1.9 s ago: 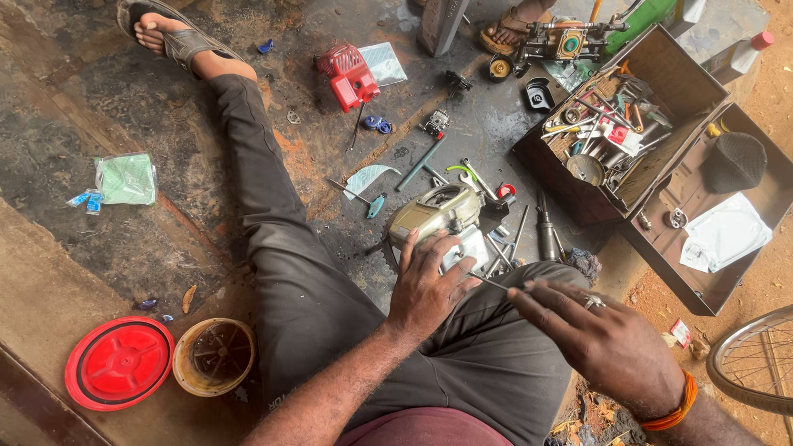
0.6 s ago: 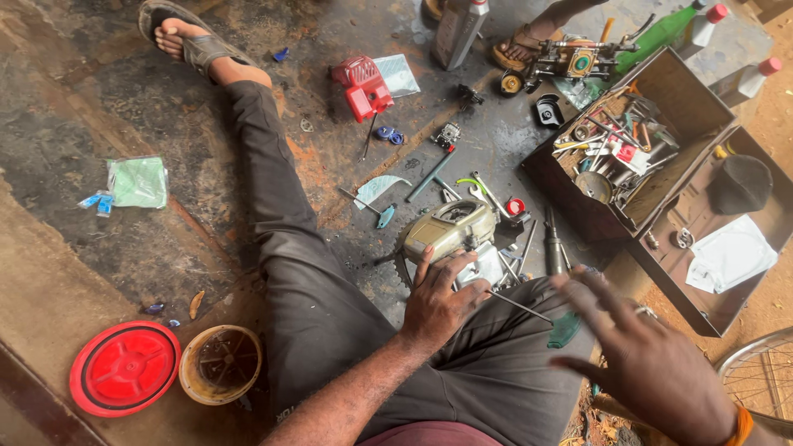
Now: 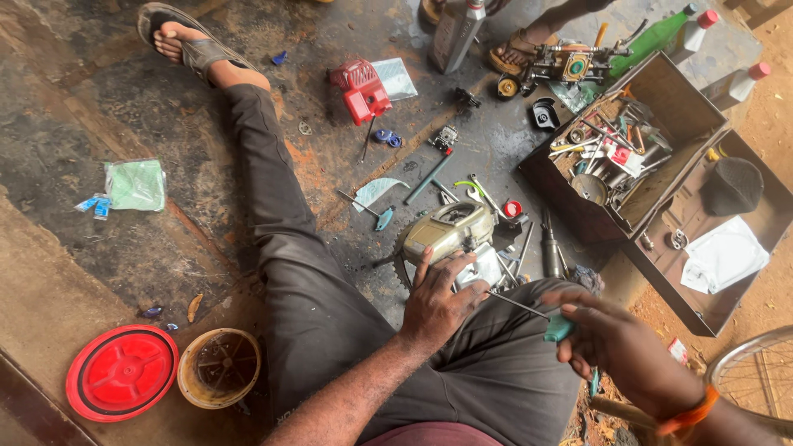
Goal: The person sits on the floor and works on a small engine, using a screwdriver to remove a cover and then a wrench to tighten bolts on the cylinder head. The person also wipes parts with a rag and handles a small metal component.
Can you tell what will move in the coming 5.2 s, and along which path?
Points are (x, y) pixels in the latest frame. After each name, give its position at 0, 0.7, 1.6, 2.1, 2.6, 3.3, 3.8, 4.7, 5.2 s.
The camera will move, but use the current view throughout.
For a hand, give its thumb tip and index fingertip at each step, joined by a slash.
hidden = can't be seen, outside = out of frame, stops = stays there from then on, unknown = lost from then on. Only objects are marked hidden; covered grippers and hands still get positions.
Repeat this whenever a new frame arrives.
left hand: (483, 297)/(482, 285) (484, 297)/(484, 285) (483, 296)/(485, 284) (484, 296)/(481, 283) (485, 297)/(481, 281) (482, 297)/(473, 279) (484, 296)/(472, 271) (485, 304)/(482, 292) (474, 296)/(479, 288)
right hand: (570, 313)/(563, 285) (564, 307)/(583, 261) (562, 313)/(540, 294) (555, 364)/(587, 270) (557, 323)/(570, 279) (552, 353)/(557, 283) (557, 308)/(534, 296) (546, 341)/(548, 285) (551, 319)/(523, 316)

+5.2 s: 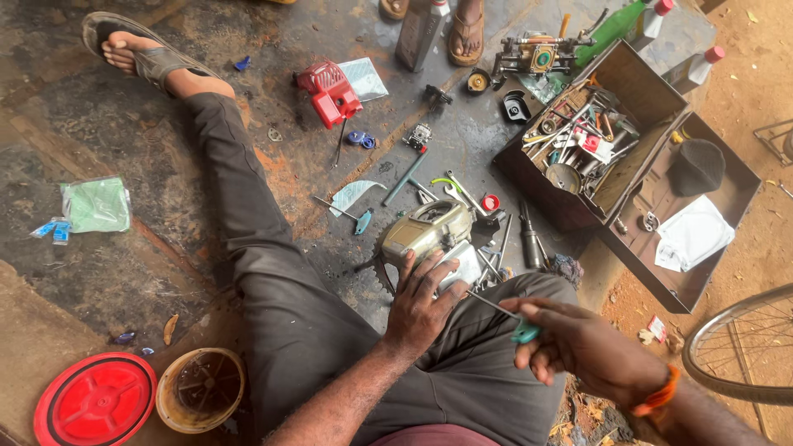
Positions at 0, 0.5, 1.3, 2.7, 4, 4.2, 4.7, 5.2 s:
teal T-handle screwdriver: (508, 313) (509, 306) (511, 305) (514, 300) (499, 309) (539, 296) (510, 280) (502, 281)
left hand: (459, 293)/(462, 285) (466, 295)/(462, 285) (465, 293)/(463, 284) (466, 290)/(463, 281) (466, 291)/(459, 265) (471, 291)/(452, 257) (467, 272)/(453, 261) (466, 274)/(461, 256)
right hand: (535, 311)/(507, 310) (527, 329)/(525, 294) (528, 330)/(535, 265) (530, 301)/(530, 263) (532, 303)/(522, 284) (537, 312)/(551, 269) (526, 301)/(528, 280) (532, 310)/(526, 262)

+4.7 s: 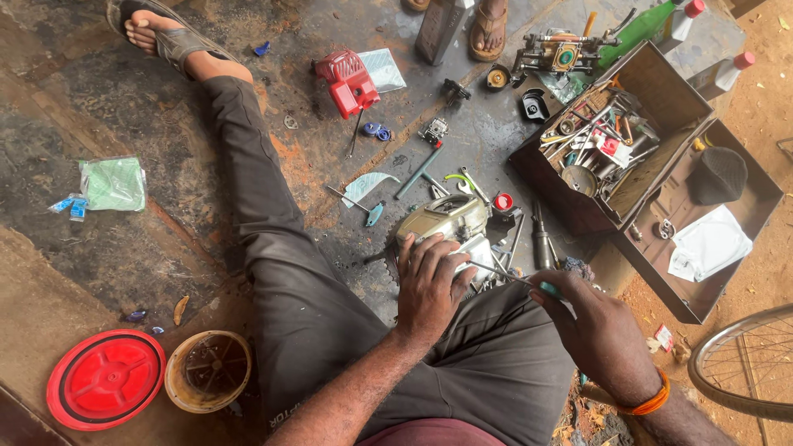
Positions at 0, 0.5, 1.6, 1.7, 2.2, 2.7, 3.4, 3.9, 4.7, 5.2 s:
left hand: (477, 269)/(464, 257) (476, 272)/(472, 253) (472, 262)/(478, 253) (471, 262)/(476, 254) (474, 264)/(478, 255) (474, 263)/(479, 254) (474, 264)/(478, 256) (475, 267)/(479, 259) (482, 265)/(481, 251) (481, 264)/(475, 241)
right hand: (536, 302)/(539, 281) (540, 311)/(537, 263) (545, 281)/(549, 243) (542, 281)/(513, 275) (542, 325)/(549, 254) (563, 277)/(539, 258) (554, 280)/(530, 274) (535, 343)/(535, 265) (533, 321)/(533, 276) (552, 264)/(543, 246)

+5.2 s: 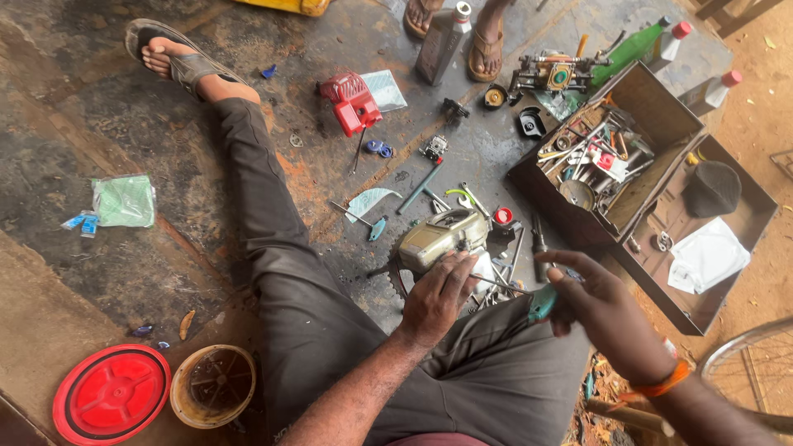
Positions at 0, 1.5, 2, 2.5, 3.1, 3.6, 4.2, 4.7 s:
teal T-handle screwdriver: (518, 290) (515, 296) (525, 296) (514, 293) (491, 285) (496, 289) (503, 288) (488, 285)
left hand: (483, 277)/(476, 255) (480, 279)/(477, 253) (483, 281)/(478, 252) (481, 279)/(477, 252) (484, 299)/(467, 252) (480, 302)/(460, 247) (475, 302)/(459, 245) (474, 299)/(459, 244)
right hand: (553, 277)/(543, 259) (560, 288)/(533, 271) (550, 313)/(544, 263) (557, 342)/(545, 290) (519, 347)/(504, 292) (504, 295)/(516, 287) (532, 273)/(535, 244) (526, 304)/(501, 289)

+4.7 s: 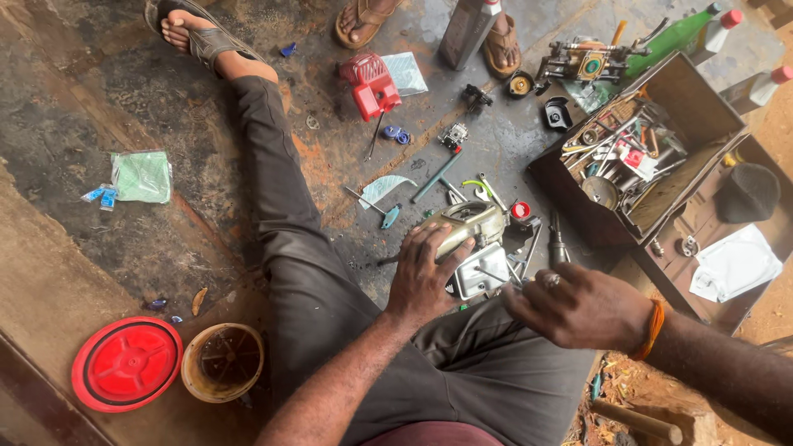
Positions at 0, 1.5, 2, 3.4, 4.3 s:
teal T-handle screwdriver: (499, 281) (499, 278) (503, 279) (522, 299) (511, 265)
left hand: (483, 294)/(472, 238) (487, 297)/(476, 237) (491, 293)/(479, 234) (481, 295)/(469, 234) (291, 318)/(230, 270)
right hand: (537, 303)/(513, 286) (501, 344)/(495, 285) (560, 286)/(520, 280) (509, 295)/(532, 298) (509, 260)/(524, 251)

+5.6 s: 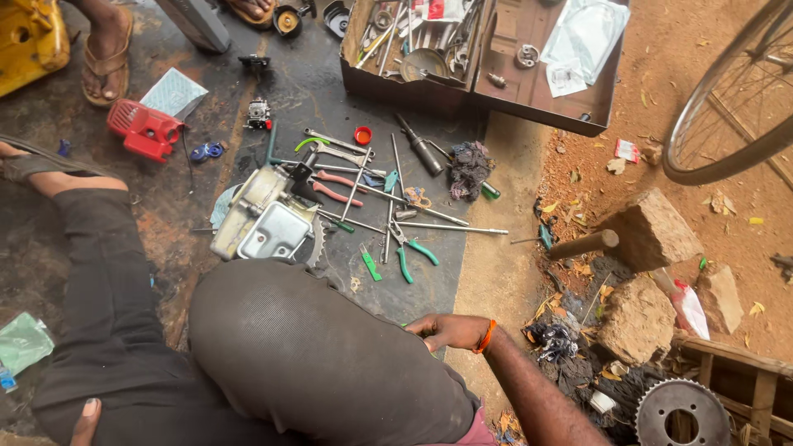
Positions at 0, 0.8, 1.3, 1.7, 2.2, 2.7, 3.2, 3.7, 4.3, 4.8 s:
small engine with silver cover: (268, 221) (268, 221) (278, 217) (301, 220) (334, 243) (246, 237) (242, 226) stops
small red cap: (362, 135) (362, 135) (362, 135) (362, 135) (362, 135) (362, 135) (362, 137) (353, 126) (343, 115) (343, 115)
left hand: (144, 350)/(105, 378) (208, 233)/(195, 223) (196, 232)/(198, 227) (292, 239)/(294, 225) (304, 267)/(312, 253) (204, 260)/(230, 243) (206, 318)/(166, 315) (259, 359)/(214, 386) (257, 366)/(210, 393) (259, 365)/(215, 392)
right hand: (410, 356)/(378, 350) (518, 174)/(494, 179) (355, 218)/(365, 194) (422, 195)/(399, 230) (449, 227)/(424, 257) (340, 209)/(331, 244) (355, 126)/(348, 128) (357, 138)/(357, 134) (339, 96)/(339, 95) (375, 122)/(359, 124)

